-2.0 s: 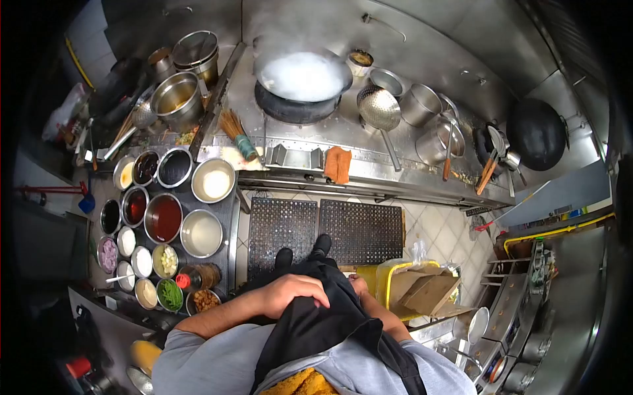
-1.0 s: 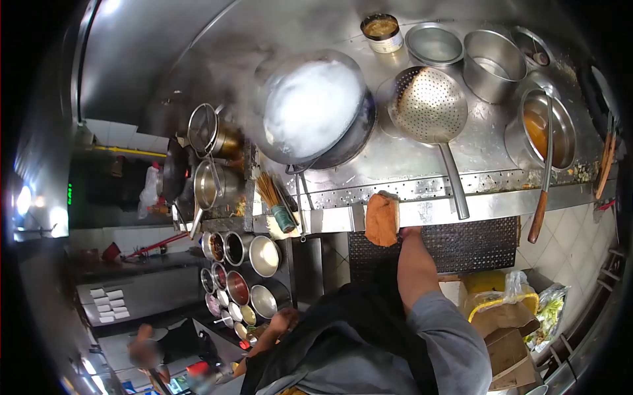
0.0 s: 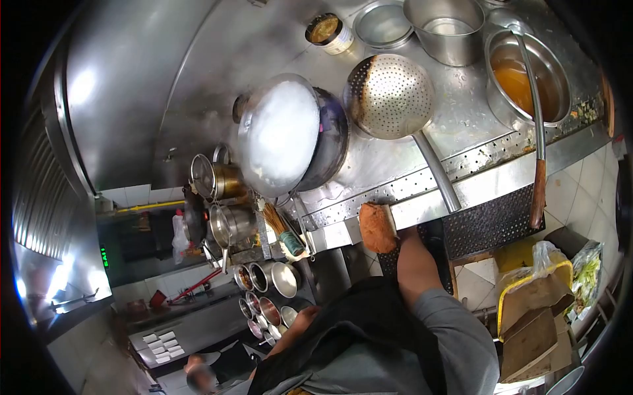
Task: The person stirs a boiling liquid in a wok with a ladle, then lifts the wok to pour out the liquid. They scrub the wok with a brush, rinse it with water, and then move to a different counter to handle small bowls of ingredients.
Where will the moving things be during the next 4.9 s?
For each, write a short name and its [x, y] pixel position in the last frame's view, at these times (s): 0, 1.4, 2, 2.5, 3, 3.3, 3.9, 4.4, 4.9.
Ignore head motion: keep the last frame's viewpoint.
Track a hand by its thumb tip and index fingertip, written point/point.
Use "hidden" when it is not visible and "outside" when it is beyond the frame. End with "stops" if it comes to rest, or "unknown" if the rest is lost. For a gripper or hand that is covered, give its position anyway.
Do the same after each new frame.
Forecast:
long steel ladle with wooden handle: [539, 118] [539, 118] [539, 118] [539, 118] [539, 118] [539, 118] [441, 118] [228, 190] [237, 235]
left hand: [319, 310]/[319, 308] [325, 303]/[326, 300] [325, 303]/[326, 300] [327, 301]/[328, 298] [328, 299]/[330, 296] [329, 280]/[332, 279] [302, 264]/[309, 256] [254, 251]/[250, 234] [246, 266]/[247, 252]

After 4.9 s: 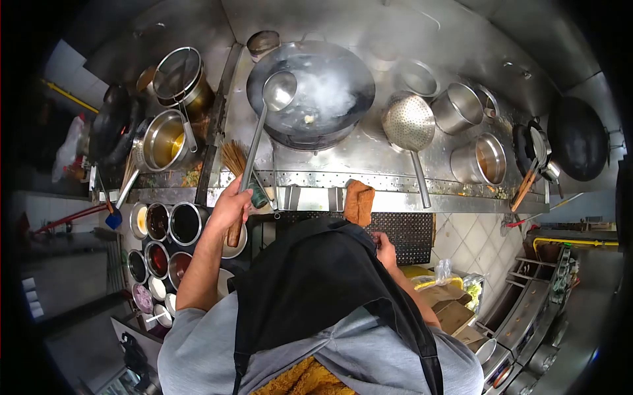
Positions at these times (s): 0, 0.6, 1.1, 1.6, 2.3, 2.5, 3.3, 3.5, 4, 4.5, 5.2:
long steel ladle with wooden handle: [254, 146] [265, 154] [284, 158] [314, 146] [278, 131] [285, 133] [318, 130] [333, 130] [379, 120] [453, 105] [459, 107]
left hand: [251, 189]/[253, 173] [259, 189]/[262, 179] [262, 199]/[273, 189] [294, 198]/[296, 172] [278, 154]/[279, 142] [281, 151]/[283, 146] [304, 138]/[321, 139] [319, 136]/[334, 136] [361, 120]/[376, 125] [456, 103]/[465, 113] [466, 125]/[460, 114]
right hand: [372, 240]/[375, 232] [376, 253]/[379, 247] [375, 254]/[379, 248] [375, 254]/[380, 249] [376, 264]/[381, 260] [376, 265]/[380, 262] [381, 272]/[385, 269] [393, 267]/[394, 264] [401, 269]/[401, 267] [410, 274]/[410, 271] [394, 287]/[397, 283]

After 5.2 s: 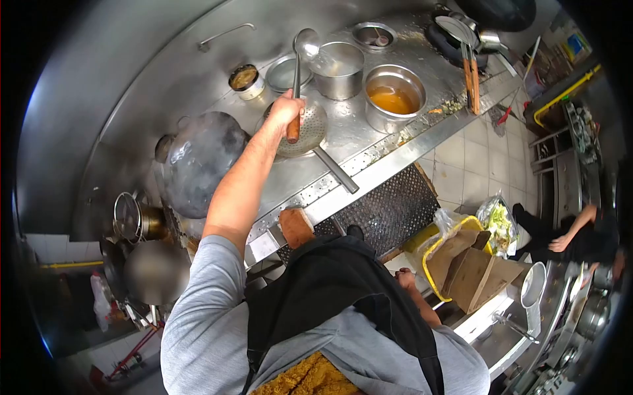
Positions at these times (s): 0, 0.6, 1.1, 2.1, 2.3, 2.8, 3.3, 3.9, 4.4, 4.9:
long steel ladle with wooden handle: [297, 84] [188, 197] [195, 216] [219, 138] [252, 102] [301, 75] [210, 148] [191, 221] [188, 217] [203, 171]
folded orange cloth: [296, 226] [296, 226] [296, 226] [296, 226] [296, 226] [296, 226] [296, 226] [285, 228] [294, 224] [365, 209]
left hand: [304, 99]/[298, 92] [201, 217]/[194, 205] [193, 228]/[197, 223] [208, 143]/[220, 141] [243, 102]/[255, 104] [304, 87]/[302, 84] [221, 174]/[210, 154] [201, 238]/[197, 226] [185, 228]/[188, 224] [194, 182]/[202, 178]
right hand: [394, 272]/[397, 266] [383, 254]/[385, 249] [374, 245]/[377, 239] [382, 256]/[382, 252] [387, 260]/[389, 256] [389, 269]/[391, 264] [326, 230]/[327, 224] [285, 227]/[292, 214] [294, 219]/[293, 212] [374, 202]/[357, 197]

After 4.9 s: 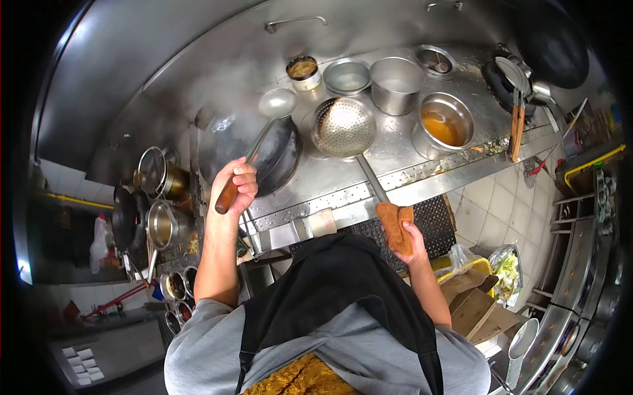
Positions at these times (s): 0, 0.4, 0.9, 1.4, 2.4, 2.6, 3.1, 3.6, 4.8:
long steel ladle with wooden handle: [254, 148] [334, 92] [347, 88] [194, 113] [192, 121] [191, 118] [209, 87] [280, 36] [341, 13]
folded orange cloth: [395, 226] [426, 239] [398, 228] [279, 203] [252, 194] [253, 194] [289, 180] [353, 149] [390, 128]
large black wok: [246, 146] [246, 146] [246, 146] [246, 146] [243, 145] [243, 147] [265, 130] [326, 97] [361, 81]
left hand: [241, 157]/[251, 155] [324, 91]/[329, 95] [346, 108]/[339, 91] [189, 145]/[184, 133] [178, 141]/[184, 132] [175, 135]/[182, 128] [185, 102]/[192, 96] [252, 46]/[259, 38] [321, 8]/[318, 9]
right hand: [406, 222]/[390, 213] [436, 235]/[424, 226] [405, 219]/[397, 214] [276, 187]/[275, 197] [248, 186]/[248, 184] [250, 187]/[250, 185] [287, 169]/[286, 167] [354, 138]/[351, 136] [395, 117]/[387, 114]

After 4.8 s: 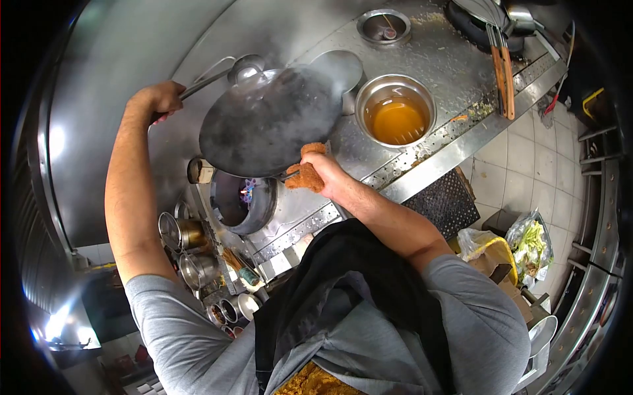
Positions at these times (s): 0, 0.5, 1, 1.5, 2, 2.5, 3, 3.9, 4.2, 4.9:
long steel ladle with wooden handle: [201, 85] [201, 77] [208, 60] [209, 23] [167, 74] [127, 210] [160, 251] [264, 127] [234, 161] [194, 279]
folded orange cloth: [306, 169] [303, 162] [304, 156] [305, 142] [295, 174] [260, 248] [241, 247] [387, 273] [363, 265] [313, 275]
large black wok: [271, 121] [266, 116] [262, 107] [252, 86] [241, 113] [229, 200] [225, 204] [227, 195] stops
left hand: [175, 105]/[181, 96] [172, 97]/[183, 79] [172, 79]/[178, 77] [166, 38]/[178, 33] [132, 103]/[145, 79] [119, 236]/[117, 215] [174, 281]/[166, 268] [274, 128]/[271, 131] [243, 160]/[245, 161] [203, 292]/[207, 282]
right hand: [302, 159]/[298, 156] [302, 151]/[296, 150] [300, 138]/[296, 142] [303, 128]/[288, 135] [290, 166]/[278, 170] [253, 246]/[254, 242] [234, 244]/[235, 241] [387, 259]/[389, 254] [355, 252]/[360, 249] [304, 266]/[311, 262]

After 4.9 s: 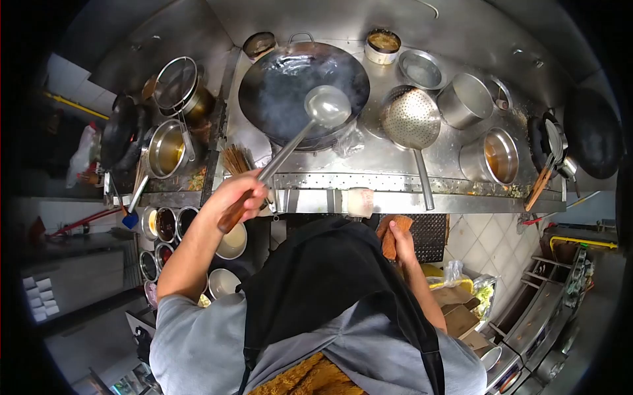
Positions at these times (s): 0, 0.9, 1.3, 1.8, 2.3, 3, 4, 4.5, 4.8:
long steel ladle with wooden handle: [285, 153] [340, 82] [424, 84] [432, 82] [319, 123] [252, 120] [491, 176] stops
folded orange cloth: [392, 234] [418, 246] [441, 259] [439, 252] [397, 241] [407, 242] [450, 255] [408, 230] [362, 207]
left hand: [260, 183]/[273, 172] [334, 146]/[323, 122] [423, 107]/[418, 96] [417, 90]/[418, 92] [295, 164]/[307, 153] [267, 192]/[250, 160] [439, 209]/[451, 201] [256, 191]/[242, 181] [255, 192]/[233, 181]
right hand: [395, 220]/[390, 220] [421, 232]/[415, 232] [449, 245]/[440, 246] [447, 237]/[438, 237] [402, 226]/[397, 225] [407, 230]/[405, 226] [441, 253]/[435, 251] [409, 220]/[403, 221] [363, 195]/[360, 195]

